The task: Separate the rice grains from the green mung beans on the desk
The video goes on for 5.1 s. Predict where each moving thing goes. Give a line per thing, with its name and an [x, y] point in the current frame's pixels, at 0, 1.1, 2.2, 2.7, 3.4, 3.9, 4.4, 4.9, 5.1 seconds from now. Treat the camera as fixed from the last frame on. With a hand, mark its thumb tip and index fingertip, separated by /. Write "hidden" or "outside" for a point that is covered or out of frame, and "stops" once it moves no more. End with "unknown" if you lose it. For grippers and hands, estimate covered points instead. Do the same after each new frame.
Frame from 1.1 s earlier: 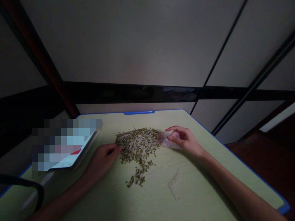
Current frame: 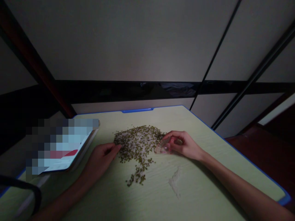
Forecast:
clear plastic protractor: [163, 148] [166, 139] [167, 136] [171, 134] [172, 133] [170, 137] [175, 131] [173, 136] [173, 135]
right hand: [167, 146]/[163, 142] [170, 139]/[167, 135] [171, 137]/[168, 132] [174, 133]/[172, 128] [175, 132]/[173, 129] [172, 137]/[170, 133] [180, 129]/[179, 126] [174, 136]/[172, 132] [174, 134]/[173, 131]

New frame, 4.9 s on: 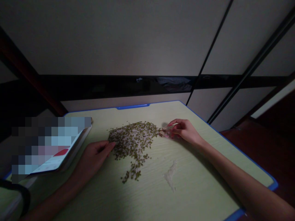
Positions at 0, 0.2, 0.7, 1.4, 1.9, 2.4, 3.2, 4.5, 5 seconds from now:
clear plastic protractor: [168, 131] [168, 131] [166, 131] [167, 131] [165, 131] [164, 131] [164, 134] [161, 135] [160, 140]
right hand: [170, 131]/[168, 128] [170, 130]/[169, 127] [170, 130]/[168, 126] [170, 130]/[166, 126] [168, 131]/[164, 127] [168, 131]/[163, 127] [166, 134]/[160, 130] [165, 135]/[158, 131] [163, 138]/[156, 135]

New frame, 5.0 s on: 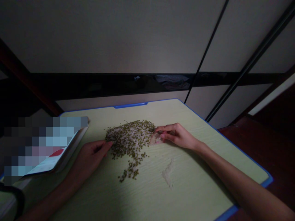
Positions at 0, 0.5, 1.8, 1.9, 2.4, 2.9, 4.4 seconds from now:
clear plastic protractor: [157, 138] [157, 139] [157, 154] [158, 156] [160, 159] [161, 131] [160, 153]
right hand: [161, 136]/[153, 133] [162, 137]/[153, 134] [161, 151]/[152, 151] [162, 152]/[153, 153] [163, 154]/[155, 154] [164, 130]/[160, 126] [163, 150]/[156, 151]

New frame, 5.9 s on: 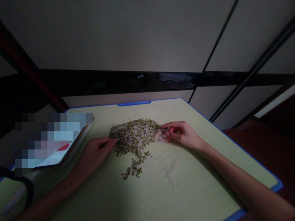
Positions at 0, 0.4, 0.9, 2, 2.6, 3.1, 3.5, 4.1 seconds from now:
clear plastic protractor: [162, 136] [162, 134] [163, 133] [167, 130] [164, 130] [164, 132] [163, 135] [164, 132]
right hand: [166, 135]/[160, 130] [167, 134]/[161, 129] [167, 133]/[162, 128] [171, 130]/[166, 126] [168, 130]/[164, 126] [168, 132]/[162, 128] [168, 135]/[161, 132] [168, 131]/[162, 128]

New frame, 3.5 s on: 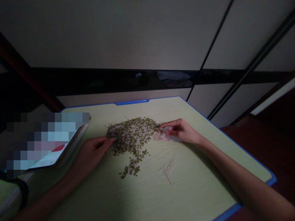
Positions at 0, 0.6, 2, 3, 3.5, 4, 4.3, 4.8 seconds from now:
clear plastic protractor: [161, 134] [161, 131] [163, 157] [163, 128] stops
right hand: [166, 134]/[158, 131] [165, 130]/[159, 127] [165, 152]/[157, 152] [165, 129]/[162, 124] stops

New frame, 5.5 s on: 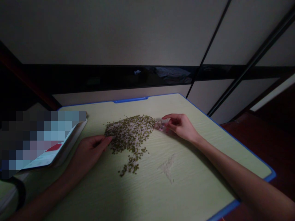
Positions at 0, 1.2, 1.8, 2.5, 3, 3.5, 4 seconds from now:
clear plastic protractor: [161, 125] [159, 128] [158, 131] [158, 129] [159, 127] [159, 126] [158, 125]
right hand: [166, 125]/[161, 122] [163, 127]/[158, 124] [164, 130]/[157, 127] [164, 129]/[157, 125] [164, 127]/[158, 124] [164, 127]/[158, 123] [162, 125]/[157, 121]

